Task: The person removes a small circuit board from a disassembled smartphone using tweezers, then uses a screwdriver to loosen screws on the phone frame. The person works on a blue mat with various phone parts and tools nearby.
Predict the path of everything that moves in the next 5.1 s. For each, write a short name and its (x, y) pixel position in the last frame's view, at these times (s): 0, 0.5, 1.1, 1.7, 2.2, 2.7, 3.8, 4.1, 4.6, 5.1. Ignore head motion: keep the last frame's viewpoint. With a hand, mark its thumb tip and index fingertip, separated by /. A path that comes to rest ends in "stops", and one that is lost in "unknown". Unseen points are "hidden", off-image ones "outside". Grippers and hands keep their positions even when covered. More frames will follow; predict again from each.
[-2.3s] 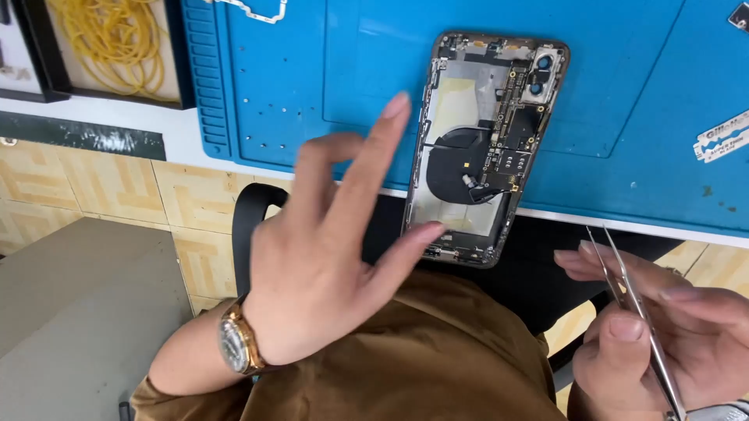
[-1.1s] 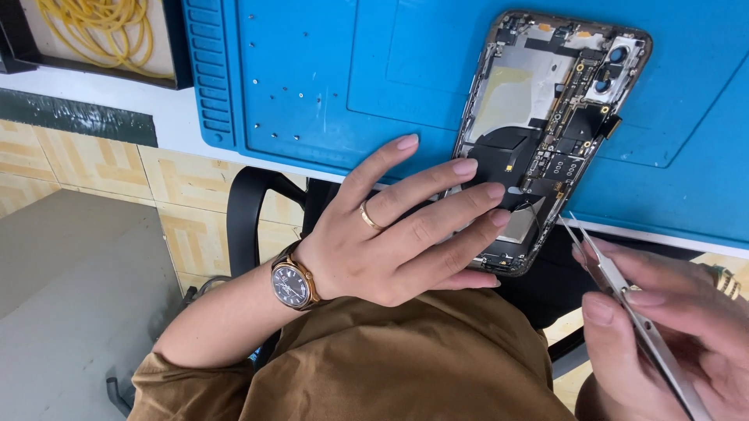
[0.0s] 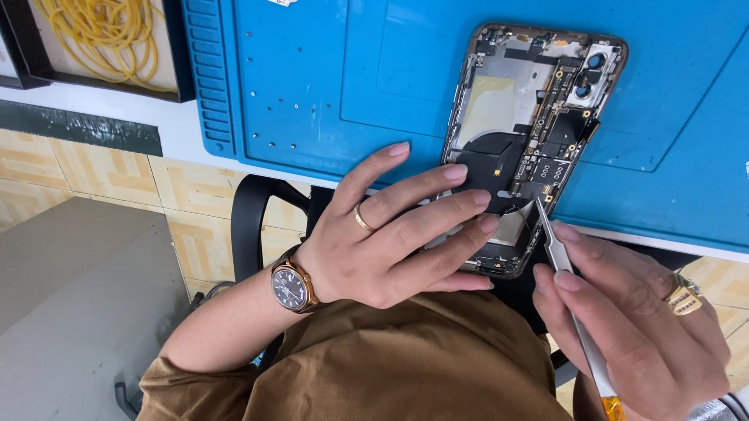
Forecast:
open smartphone frame: (527, 152) (528, 151) (527, 152) (529, 151) (528, 152) (528, 152) (514, 160) stops
small black circuit board: (555, 143) (555, 143) (555, 143) (555, 143) (555, 143) (556, 143) (566, 147) (560, 153) (506, 144) (640, 235)
metal tweezers with orange tape: (578, 313) (613, 307) (610, 306) (607, 307) (584, 316) (581, 321) (595, 341) (619, 352) outside outside
left hand: (498, 286)/(488, 226) (498, 287)/(489, 223) (501, 285)/(490, 223) (500, 285)/(492, 224) (497, 285)/(490, 226) (504, 318)/(488, 228) (523, 243)/(530, 214) (529, 200)/(531, 206) (445, 172)/(412, 148) (552, 286)/(550, 270)
right hand: (533, 273)/(562, 269) (564, 270)/(592, 259) (565, 263)/(589, 256) (567, 251)/(589, 256) (545, 265)/(569, 270) (541, 276)/(563, 271) (546, 321)/(583, 310) (576, 329)/(608, 312) outside/(608, 251) (723, 281)/outside

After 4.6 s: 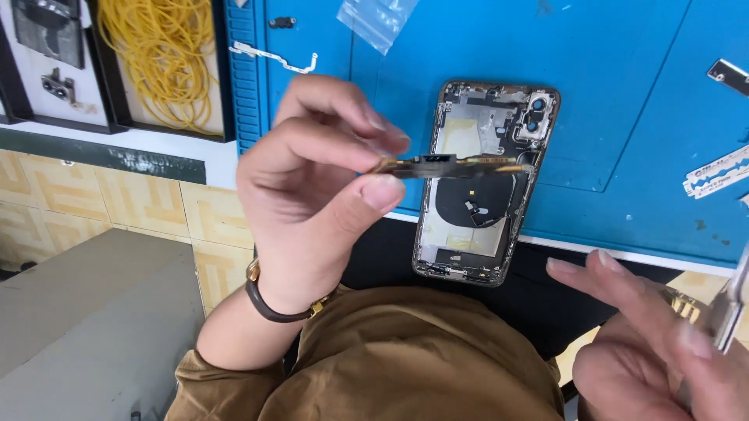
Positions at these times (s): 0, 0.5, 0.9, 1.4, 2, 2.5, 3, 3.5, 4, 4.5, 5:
small black circuit board: (451, 166) (544, 232) (544, 333) outside outside outside (543, 403) (551, 416) outside outside (515, 381)
metal tweezers with orange tape: (723, 322) (732, 389) outside outside outside outside outside outside outside outside outside
left hand: (396, 181)/(375, 166) (453, 245)/(447, 232) (452, 375)/(447, 340) outside outside outside outside/(485, 410) outside outside outside (508, 416)/(527, 376)
right hand: (685, 316)/(570, 259) (596, 255)/(647, 238) (626, 311)/(653, 310) outside/(700, 409) outside outside (605, 418)/(646, 402) (602, 365)/(663, 395) (620, 404)/(667, 353) (618, 399)/(642, 360) (565, 396)/(590, 358)

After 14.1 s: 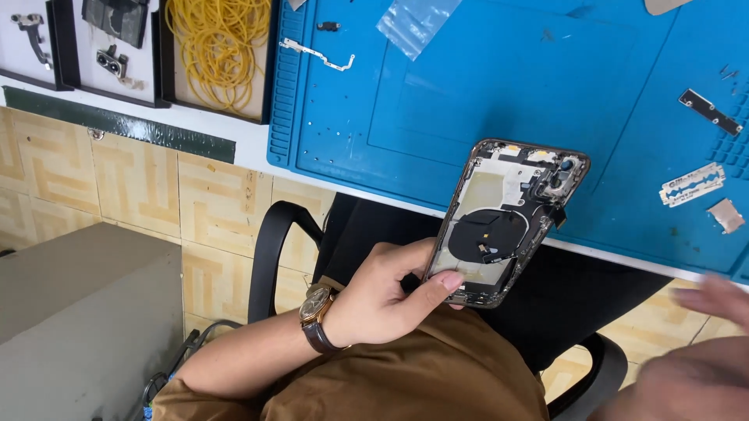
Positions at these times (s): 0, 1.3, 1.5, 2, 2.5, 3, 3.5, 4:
open smartphone frame: (503, 225) (540, 267) (547, 274) (540, 267) (510, 245) (506, 241) (508, 242) (494, 249)
metal tweezers with orange tape: hidden (640, 334) (622, 343) (603, 347) (600, 338) (620, 318) (609, 302) (622, 296)
left hand: (456, 277)/(457, 283) (479, 291)/(500, 227) (481, 300)/(503, 238) (477, 298)/(494, 242) (466, 269)/(475, 205) (486, 290)/(476, 198) (486, 289)/(469, 198) (466, 294)/(467, 208)
right hand: (714, 328)/(703, 266) (602, 279)/(647, 264) (599, 288)/(663, 271) (573, 317)/(623, 324) (584, 303)/(626, 286) (568, 290)/(595, 279) (559, 323)/(548, 294) (570, 290)/(576, 293)

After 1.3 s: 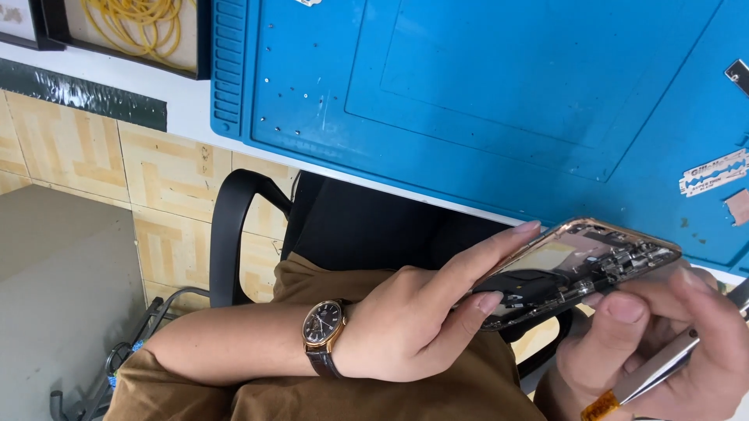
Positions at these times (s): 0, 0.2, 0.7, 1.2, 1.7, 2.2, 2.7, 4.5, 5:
open smartphone frame: (562, 276) (569, 284) (557, 272) (529, 250) (522, 243) (524, 243) (509, 254) (421, 209) (483, 207)
metal tweezers with orange tape: (669, 354) (659, 373) (641, 381) (647, 379) (656, 341) (643, 322) (657, 314) outside hidden
left hand: (487, 299)/(514, 225) (488, 308)/(517, 237) (479, 301)/(506, 242) (474, 275)/(487, 198) (495, 299)/(487, 189) (495, 297)/(477, 187) (474, 306)/(476, 201) (428, 268)/(424, 239) (503, 265)/(498, 239)
right hand: (628, 288)/(680, 272) (629, 303)/(716, 293) (594, 331)/(677, 363) (619, 326)/(688, 320) (591, 302)/(624, 291) (580, 341)/(563, 303) (593, 302)/(598, 304) outside unknown

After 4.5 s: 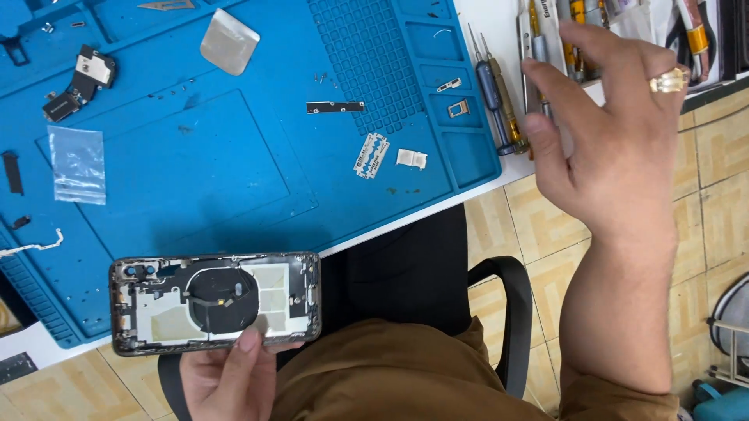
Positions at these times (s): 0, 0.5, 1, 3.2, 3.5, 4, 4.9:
open smartphone frame: (217, 303) (262, 271) (247, 265) (244, 264) (228, 267) stops
brass-colored screwdriver: (506, 103) (454, 178) (413, 238) (344, 206) (328, 211) (303, 219) (340, 216)
left hand: (255, 337)/(237, 319) (292, 301)/(293, 282) (248, 301)/(289, 300) (241, 301)/(296, 313) (230, 299)/(285, 312) stops

